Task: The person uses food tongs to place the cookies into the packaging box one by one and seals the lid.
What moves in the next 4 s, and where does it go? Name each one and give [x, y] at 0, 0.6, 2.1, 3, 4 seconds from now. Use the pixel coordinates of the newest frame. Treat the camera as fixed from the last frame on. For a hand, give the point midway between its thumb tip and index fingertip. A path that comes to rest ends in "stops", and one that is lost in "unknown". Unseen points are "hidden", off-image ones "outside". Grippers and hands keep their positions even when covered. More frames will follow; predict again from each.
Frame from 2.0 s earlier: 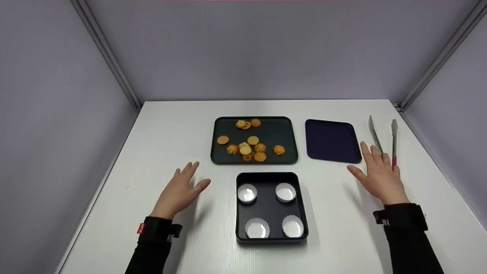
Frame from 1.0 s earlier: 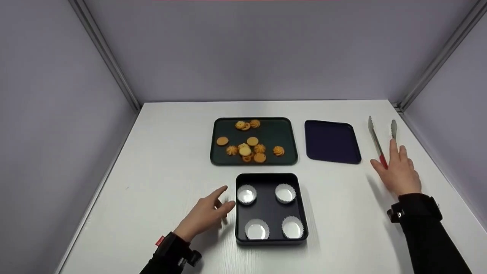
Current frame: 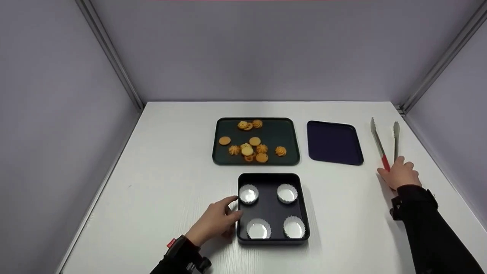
metal tongs with red handles: [389, 150] [389, 150] [377, 122] [322, 150] [319, 157]
right hand: [391, 164] [391, 167] [390, 141] [346, 160] [340, 168]

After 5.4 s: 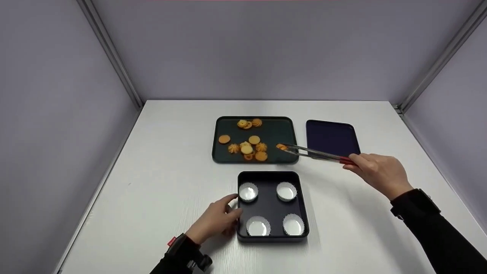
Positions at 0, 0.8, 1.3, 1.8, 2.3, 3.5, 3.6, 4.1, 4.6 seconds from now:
metal tongs with red handles: [323, 155] [334, 183] [332, 186] [328, 184] [329, 185] [331, 182] [331, 178] [324, 157] [308, 152]
swirl cookie: [282, 147] [286, 182] [287, 189] [285, 188] [283, 189] stops
right hand: [352, 166] [366, 187] [365, 190] [360, 186] [362, 187] [364, 184] [364, 181] [354, 171] [334, 166]

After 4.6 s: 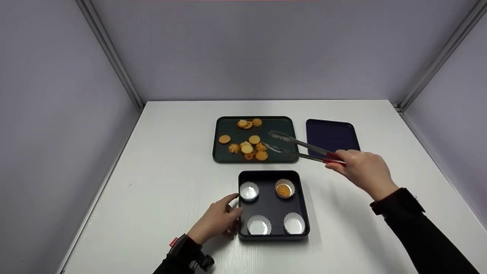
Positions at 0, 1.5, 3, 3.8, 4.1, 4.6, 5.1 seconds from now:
metal tongs with red handles: [308, 151] [296, 151] [301, 152] [304, 180] [302, 187] [299, 192] [295, 191]
star-shaped piped cookie: [261, 147] [265, 143] [267, 140] [255, 172] [253, 182] [250, 189] [248, 188]
right hand: [334, 165] [318, 162] [324, 165] [333, 190] [331, 196] [324, 198] [320, 198]

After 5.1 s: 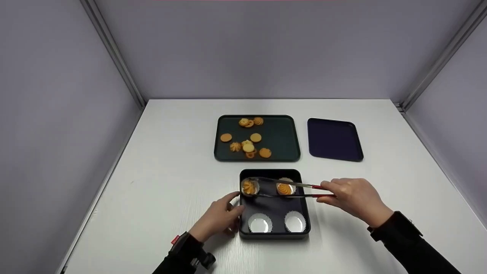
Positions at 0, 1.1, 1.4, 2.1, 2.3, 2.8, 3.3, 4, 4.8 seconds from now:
metal tongs with red handles: [296, 190] [298, 182] [300, 178] [292, 188] [292, 187] [291, 185] [296, 178] [306, 161] [299, 155]
right hand: [321, 196] [325, 191] [327, 189] [319, 194] [318, 192] [318, 188] [325, 185] [329, 176] [322, 166]

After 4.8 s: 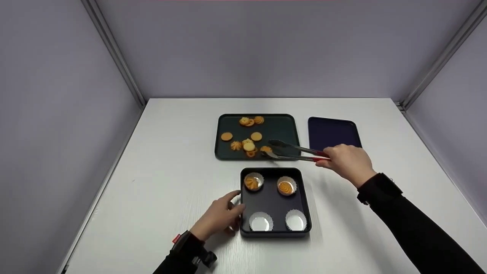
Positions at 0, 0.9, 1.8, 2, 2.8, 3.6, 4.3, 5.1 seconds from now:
metal tongs with red handles: [300, 154] [300, 152] [312, 156] [320, 160] [342, 189] [352, 204] [354, 210] [351, 204]
round scalloped cookie: [266, 151] [268, 144] [272, 145] [277, 150] [284, 189] [292, 209] [297, 217] [293, 223]
right hand: [323, 165] [322, 164] [339, 170] [348, 173] [377, 198] [390, 211] [391, 219] [388, 211]

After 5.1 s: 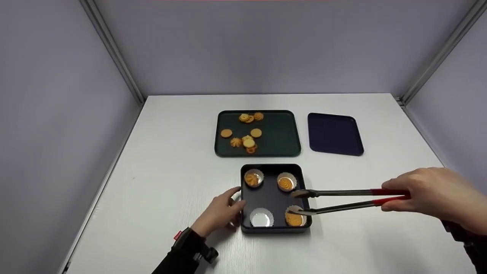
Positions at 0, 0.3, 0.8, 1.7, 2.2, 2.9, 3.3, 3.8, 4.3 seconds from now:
metal tongs with red handles: [352, 199] [348, 187] [339, 161] [309, 143] [302, 143] [292, 145] [288, 143] stops
right hand: [388, 206] [385, 196] [369, 174] [333, 158] [322, 158] [313, 158] [307, 155] stops

